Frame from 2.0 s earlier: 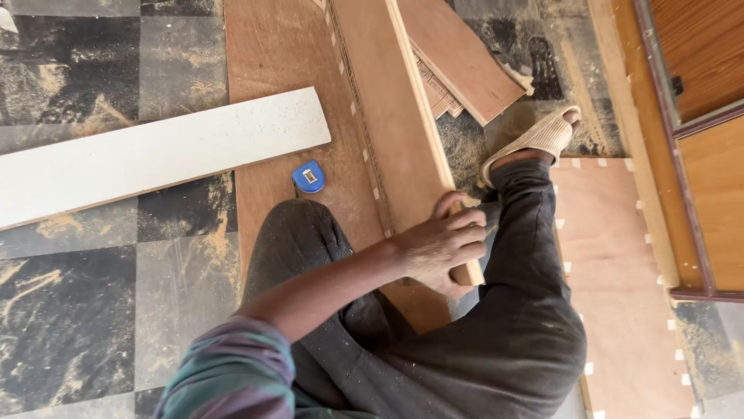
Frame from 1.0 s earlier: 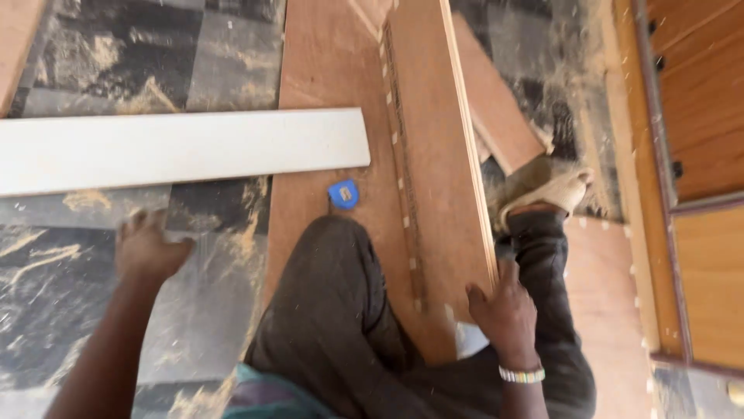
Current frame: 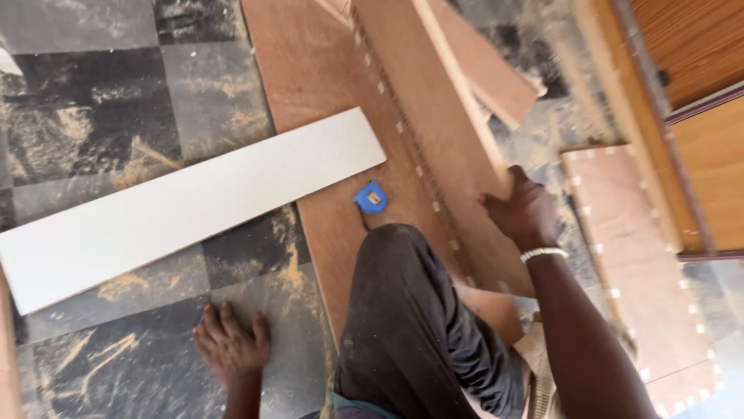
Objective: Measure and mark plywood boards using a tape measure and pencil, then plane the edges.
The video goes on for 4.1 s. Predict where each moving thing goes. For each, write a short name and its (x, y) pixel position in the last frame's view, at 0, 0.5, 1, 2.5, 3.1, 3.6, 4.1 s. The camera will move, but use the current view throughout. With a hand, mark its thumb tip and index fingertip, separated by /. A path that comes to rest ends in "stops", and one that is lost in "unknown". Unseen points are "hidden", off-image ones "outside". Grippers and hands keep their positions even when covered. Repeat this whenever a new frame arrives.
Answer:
long plywood board with taped edge and printed text: (430, 116) (447, 126) (426, 127) (410, 163) (423, 160) (294, 196) (311, 141)
left hand: (253, 311)/(218, 299) (254, 330)/(217, 314) (256, 366)/(219, 356) (372, 266)/(346, 254) (393, 266)/(383, 262) (242, 275)/(245, 257) (100, 358)/(199, 238)
right hand: (479, 198)/(515, 168) (482, 211)/(513, 189) (463, 213)/(489, 199) (459, 247)/(476, 220) (506, 238)/(497, 225) (397, 213)/(386, 218) (489, 139)/(411, 142)

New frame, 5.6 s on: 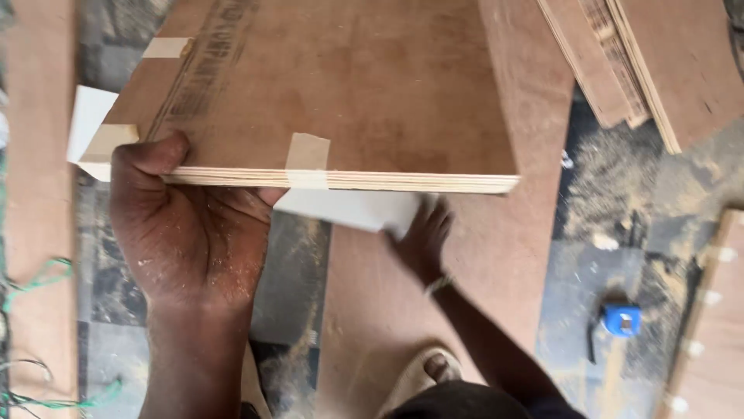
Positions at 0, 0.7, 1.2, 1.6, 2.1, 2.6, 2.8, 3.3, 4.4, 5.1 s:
long plywood board with taped edge and printed text: (331, 52) outside (380, 28) (335, 39) (322, 52) (351, 51) stops
white laminated board: (314, 205) (226, 228) (231, 172) (220, 93) stops
short plywood board: (680, 52) (680, 52) (680, 52) (680, 52) (733, 81) (722, 221) outside outside outside outside
plain narrow plywood strip: (572, 47) (572, 47) (572, 47) (572, 47) (572, 47) (572, 47) (572, 47) (572, 47) (494, 86) (437, 87)
narrow plywood strip with black markings: (610, 47) (610, 47) (610, 47) (610, 47) (610, 47) (610, 47) (610, 47) (610, 47) (610, 47) outside
left hand: (164, 137)/(202, 81) (308, 191)/(319, 173) (304, 200)/(316, 188) (275, 194)/(282, 180) (284, 246)/(288, 251) (553, 219)/(528, 208) (626, 276)/(595, 254) (508, 224)/(504, 192) (410, 143)/(375, 114) (438, 237)/(439, 193)
right hand: (385, 229)/(416, 196) (340, 329)/(370, 275) (324, 320)/(328, 274) (520, 268)/(503, 255) (678, 154)/(660, 158) (538, 328)/(517, 307) (548, 382)/(548, 371) outside (497, 219)/(548, 204) (575, 130)/(624, 102)

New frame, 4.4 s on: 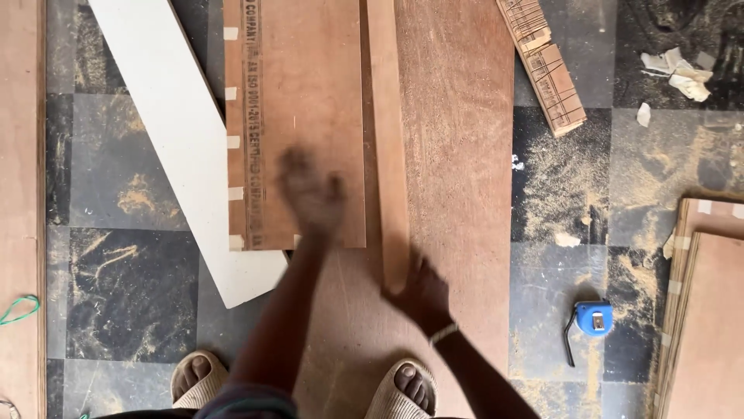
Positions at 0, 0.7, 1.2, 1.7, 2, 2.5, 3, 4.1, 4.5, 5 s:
long plywood board with taped edge and printed text: (296, 81) (296, 81) (296, 81) (274, 79) (255, 84) (239, 88) (389, 114) (379, 122) (371, 128) (380, 181)
plain narrow plywood strip: (386, 116) (352, 115) (342, 322) stops
narrow plywood strip with black markings: (535, 41) (482, 10) (418, 126) (401, 329) stops
left hand: (340, 171)/(303, 146) (380, 260)/(374, 216) (242, 247)/(194, 263) (228, 224)/(177, 231) (220, 199)/(191, 208) (196, 183)/(221, 196) (346, 204)/(349, 202) (347, 253)/(340, 242) (344, 251)/(341, 244) (341, 252)/(332, 241)
right hand: (441, 233)/(482, 214) (507, 137)/(549, 104) (419, 320)/(450, 274) (323, 315)/(333, 278) (300, 281)/(297, 276) (306, 268)/(303, 268) (452, 303)/(439, 294) (456, 260)/(469, 253) (453, 258)/(472, 245) (477, 269)/(503, 258)

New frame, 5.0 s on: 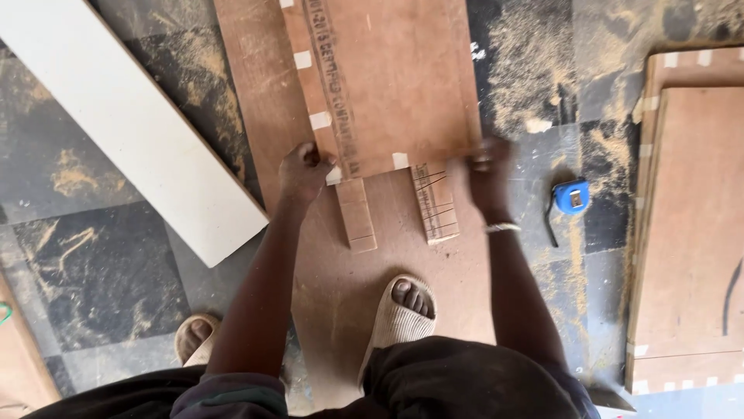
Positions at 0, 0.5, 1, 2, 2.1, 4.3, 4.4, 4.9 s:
long plywood board with taped edge and printed text: (378, 29) (353, 135) stops
blue tape measure: (571, 197) (559, 204) (437, 241) (417, 241) (411, 240) (273, 158) stops
teal pencil: hidden hidden hidden hidden hidden hidden (500, 119) (480, 118)
left hand: (333, 159)/(320, 150) (362, 158)/(351, 143) (322, 144)/(415, 143) (439, 274)/(430, 213) (430, 264)/(419, 229) (303, 156)/(302, 146) (304, 154)/(304, 146) (307, 149)/(301, 139)
right hand: (473, 152)/(497, 134) (536, 207)/(567, 191) (418, 255)/(449, 212) (438, 236)/(427, 225) (438, 232)/(429, 228) (487, 108)/(489, 102) (478, 114)/(479, 110) (450, 116)/(451, 112)

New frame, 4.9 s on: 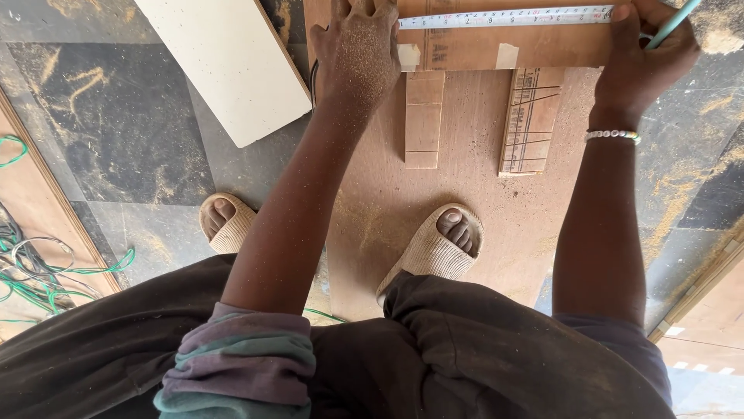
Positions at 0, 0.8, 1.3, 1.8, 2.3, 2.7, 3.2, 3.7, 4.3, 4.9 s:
long plywood board with taped edge and printed text: (506, 9) (506, 9) (506, 9) (506, 9) (506, 9) (506, 9) (506, 9) (506, 9) outside outside
blue tape measure: (349, 33) (354, 32) (358, 32) (353, 32) (348, 31) (348, 32) (348, 32) (363, 40) (389, 72) (373, 135)
teal pencil: (674, 22) (647, 35) (645, 41) (552, 65) (493, 87) (511, 53) (540, 40) (545, 121) outside (538, 58)
left hand: (391, 26)/(385, 6) (389, 35)/(387, 10) (391, 32)/(392, 3) (388, 37)/(387, 11) (385, 42)/(389, 15) (385, 42)/(389, 18) (386, 44)/(388, 20) (391, 38)/(385, 35) (417, 43)/(399, 48) (366, 63)/(361, 51)
right hand: (621, 8)/(626, 3) (625, 5)/(623, 40) (626, 15)/(630, 31) (531, 47)/(504, 56) (448, 74)/(456, 76) (459, 35)/(472, 43) (481, 45)/(488, 42) (490, 117)/(481, 122) (604, 6)/(615, 17) (453, 102)/(454, 69)

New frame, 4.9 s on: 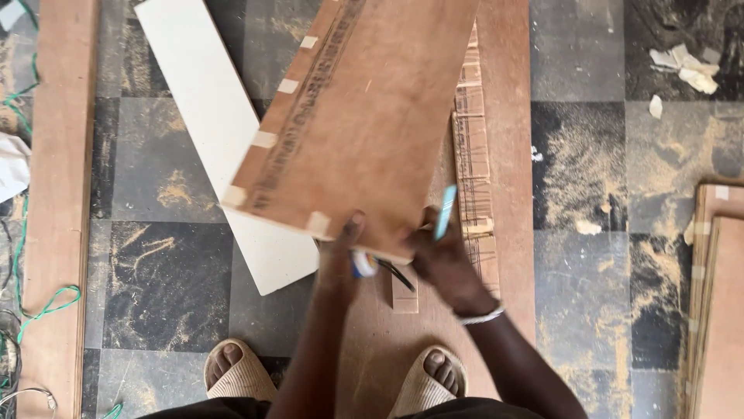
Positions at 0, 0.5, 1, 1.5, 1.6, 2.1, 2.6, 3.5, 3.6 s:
long plywood board with taped edge and printed text: (378, 87) (325, 117) (462, 189) (495, 205) (495, 226) (432, 204) (520, 139) (471, 110) (465, 105)
blue tape measure: (363, 265) (284, 314) (361, 303) (438, 292) (432, 282) (381, 284) (420, 149) (378, 266) (379, 281)
teal pencil: (445, 215) (477, 79) (579, 284) (534, 298) (523, 292) (644, 350) (591, 327) (467, 271) (491, 295)
left hand: (360, 221)/(357, 219) (271, 293)/(272, 302) (256, 175)/(271, 177) (463, 251)/(456, 236) (457, 232)/(446, 221) (388, 233)/(395, 230) (447, 103)/(425, 98) (403, 216)/(393, 214) (404, 230)/(389, 220)
right hand: (406, 235)/(406, 221) (427, 82)/(423, 78) (526, 254)/(510, 236) (490, 264)/(478, 254) (478, 264)/(468, 264) (623, 350)/(608, 346) unknown

